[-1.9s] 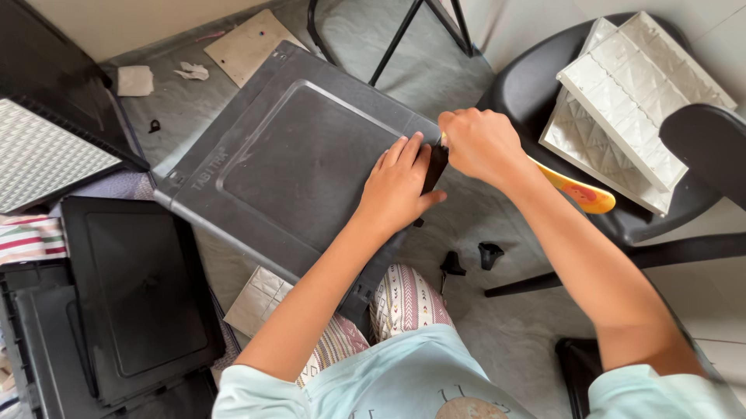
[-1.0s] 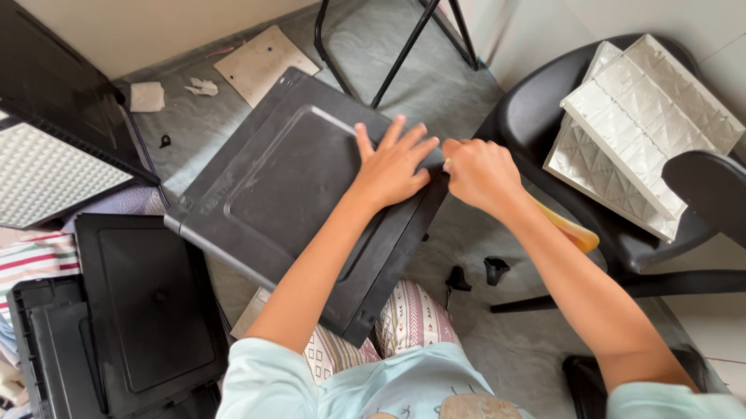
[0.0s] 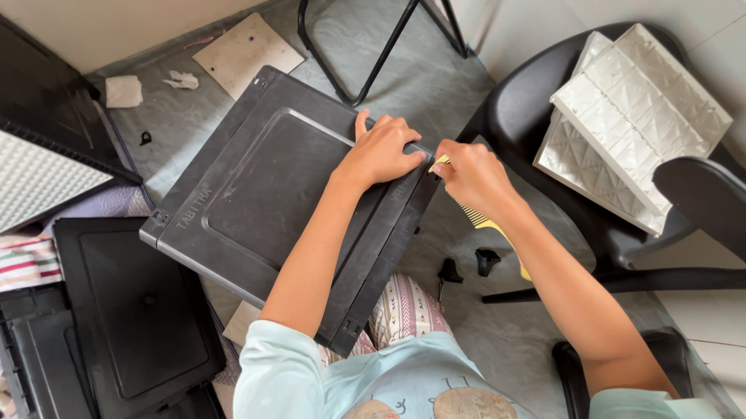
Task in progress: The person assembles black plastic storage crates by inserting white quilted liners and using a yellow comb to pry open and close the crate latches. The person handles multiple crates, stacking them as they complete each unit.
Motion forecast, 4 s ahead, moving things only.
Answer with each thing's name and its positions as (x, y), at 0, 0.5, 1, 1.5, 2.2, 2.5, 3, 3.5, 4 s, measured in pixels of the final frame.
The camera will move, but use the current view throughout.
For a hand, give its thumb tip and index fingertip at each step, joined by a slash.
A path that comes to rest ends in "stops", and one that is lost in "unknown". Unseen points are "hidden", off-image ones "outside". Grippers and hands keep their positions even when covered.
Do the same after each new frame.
black plastic storage crate: (289, 204) (288, 203) (297, 202) (322, 191) (294, 249) (295, 254) (282, 271) (298, 226) (298, 227)
yellow comb: (484, 221) (502, 209) (481, 218) (443, 336) (435, 348) (431, 371) (413, 385) (386, 406) (379, 398)
white quilted door panel: hidden hidden hidden (299, 303) (272, 357) (275, 349) (275, 294) (285, 276) (290, 270)
left hand: (421, 159)/(416, 142) (419, 162)/(413, 142) (397, 207)/(395, 159) (263, 209)/(212, 179) (156, 260)/(110, 246) (167, 268)/(126, 254) (286, 307)/(280, 304) (285, 298)/(302, 286) (278, 303)/(294, 286)
right hand: (438, 170)/(442, 163) (443, 165)/(442, 164) (433, 172)/(436, 165) (391, 287)/(393, 279) (376, 295)/(389, 263) (378, 331)/(381, 289) (373, 330)/(378, 301) (349, 340)/(376, 343) (350, 349)/(372, 350)

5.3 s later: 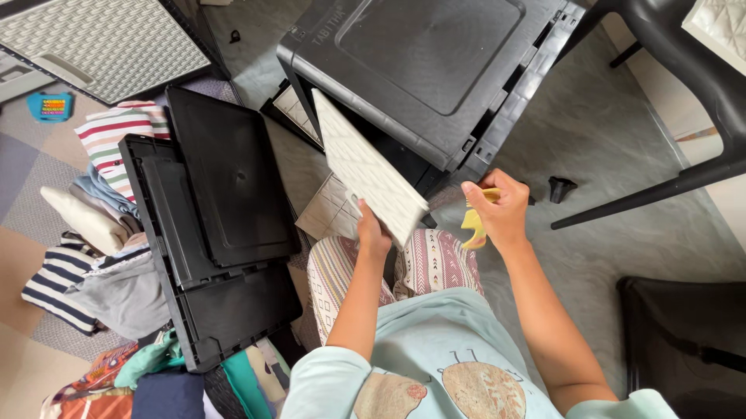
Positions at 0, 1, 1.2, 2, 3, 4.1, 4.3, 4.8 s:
black plastic storage crate: (429, 68) (429, 68) (429, 68) (429, 68) (430, 52) (436, 18) (429, 6) (436, 7)
yellow comb: (474, 221) (429, 259) (422, 261) (439, 240) (519, 211) (375, 92) (375, 73) (380, 57)
white quilted door panel: (367, 169) (340, 216) (335, 219) (352, 207) stops
left hand: (361, 201)/(377, 197) (328, 256)/(327, 256) (324, 257)/(318, 259) (382, 173)/(386, 157) (429, 137)/(438, 143) (301, 59)/(301, 63) (304, 60)/(303, 70) (314, 59)/(317, 76)
right hand: (467, 185)/(479, 196) (385, 211)/(389, 212) (377, 211)/(390, 216) (424, 213)/(423, 207) (501, 161)/(516, 143) (320, 40)/(325, 39) (312, 28)/(319, 32) (322, 32)/(330, 35)

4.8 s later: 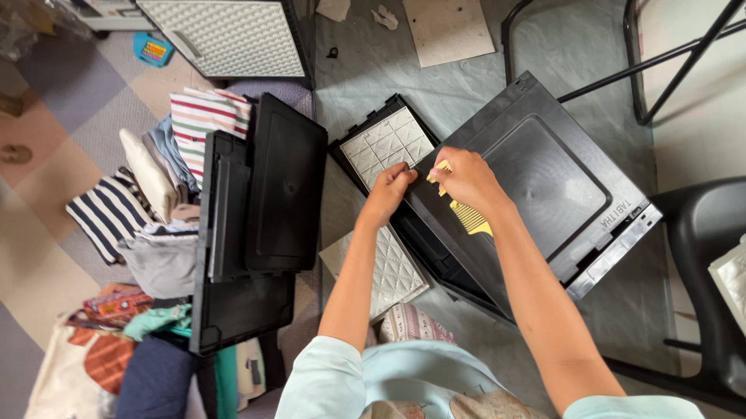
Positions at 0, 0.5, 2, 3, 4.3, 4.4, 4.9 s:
black plastic storage crate: (530, 198) (532, 187) (521, 190) (517, 193) (518, 200) (521, 203) (515, 209)
yellow comb: (469, 215) (460, 220) (498, 137) (508, 179) (511, 180) (514, 184) (459, 206)
left hand: (413, 172)/(408, 184) (416, 174)/(414, 170) (438, 192)/(428, 207) (425, 187)/(428, 194) (443, 192)/(436, 209) (442, 191)/(441, 193) (413, 183)/(400, 197)
right hand: (433, 172)/(437, 174) (436, 165)/(441, 166) (441, 177)/(435, 168) (435, 172)/(439, 169) (438, 183)/(443, 168) (442, 172)/(446, 165) (454, 149)/(455, 153)

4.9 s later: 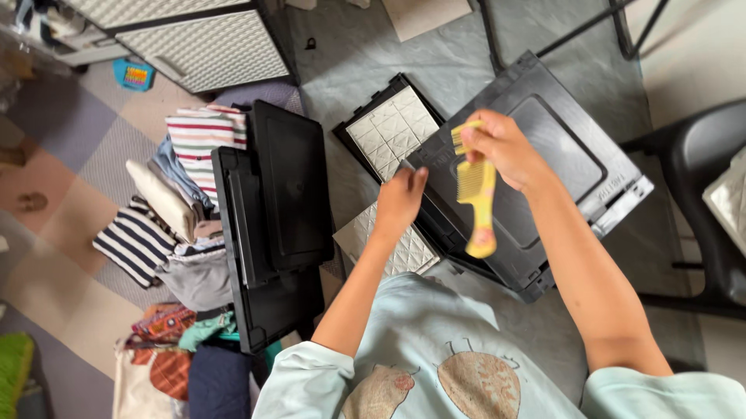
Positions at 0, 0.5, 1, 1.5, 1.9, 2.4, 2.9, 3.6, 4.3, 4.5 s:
black plastic storage crate: (527, 177) (549, 182) (534, 182) (544, 151) (546, 155) stops
yellow comb: (476, 186) (406, 170) (419, 162) (429, 186) (411, 200) (437, 182) (436, 185) (439, 176) (357, 216) (401, 216)
left hand: (425, 170)/(414, 184) (414, 153)/(413, 162) (424, 148)/(413, 155) (433, 168)/(422, 177) (417, 185)/(419, 174) (422, 187)/(423, 174) (425, 191)/(426, 178) (433, 181)/(428, 177) (448, 178)/(443, 177) (440, 181)/(438, 185)
right hand: (462, 133)/(463, 136) (463, 198)/(450, 196) (474, 226)/(458, 222) (517, 211)/(503, 208) (490, 205)/(481, 201) (466, 199)/(462, 199) (465, 198)/(455, 196) (459, 200)/(451, 195) (457, 202)/(450, 207) (459, 201)/(451, 200)

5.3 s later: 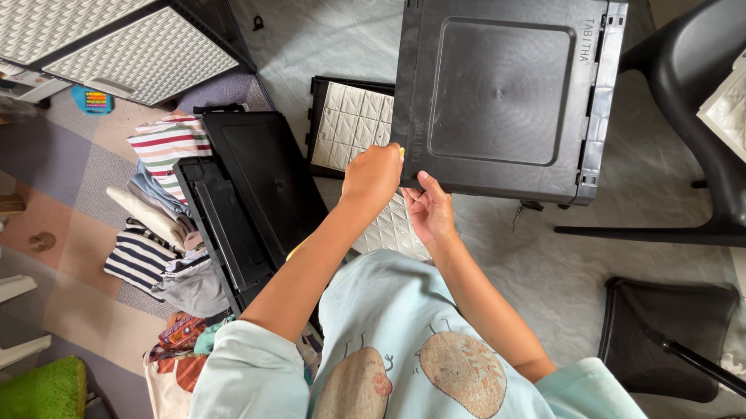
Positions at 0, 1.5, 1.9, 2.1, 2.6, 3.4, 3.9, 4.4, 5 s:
yellow comb: (297, 248) (336, 275) (368, 216) (392, 159) (392, 158) (392, 155) hidden hidden hidden

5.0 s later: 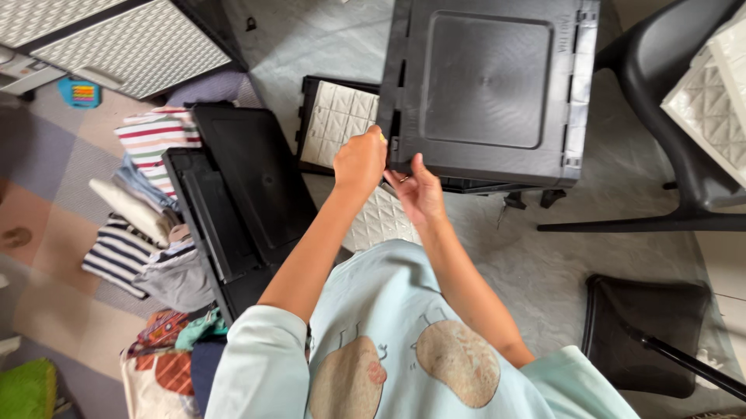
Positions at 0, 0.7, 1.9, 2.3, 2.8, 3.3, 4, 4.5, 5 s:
black plastic storage crate: (485, 84) (484, 83) (475, 90) (486, 87) (491, 113) (487, 130) (489, 137) (491, 143) (492, 161)
yellow comb: hidden (345, 204) (344, 123) (380, 74) (376, 106) (374, 123) (372, 125) (379, 133) (385, 140)
left hand: (382, 142)/(375, 142) (374, 136)/(368, 140) (397, 75)/(383, 85) (397, 4)/(392, 10) (401, 37)/(389, 40) (405, 50)/(396, 45) (404, 57)/(397, 61) (408, 69)/(400, 69) (420, 69)/(408, 71)
right hand: (421, 158)/(407, 150) (444, 168)/(428, 165) outside (420, 8)/outside (423, 49)/(420, 9) (418, 64)/(423, 23) (419, 76)/(429, 36) (420, 79)/(435, 38) (428, 83)/(454, 52)

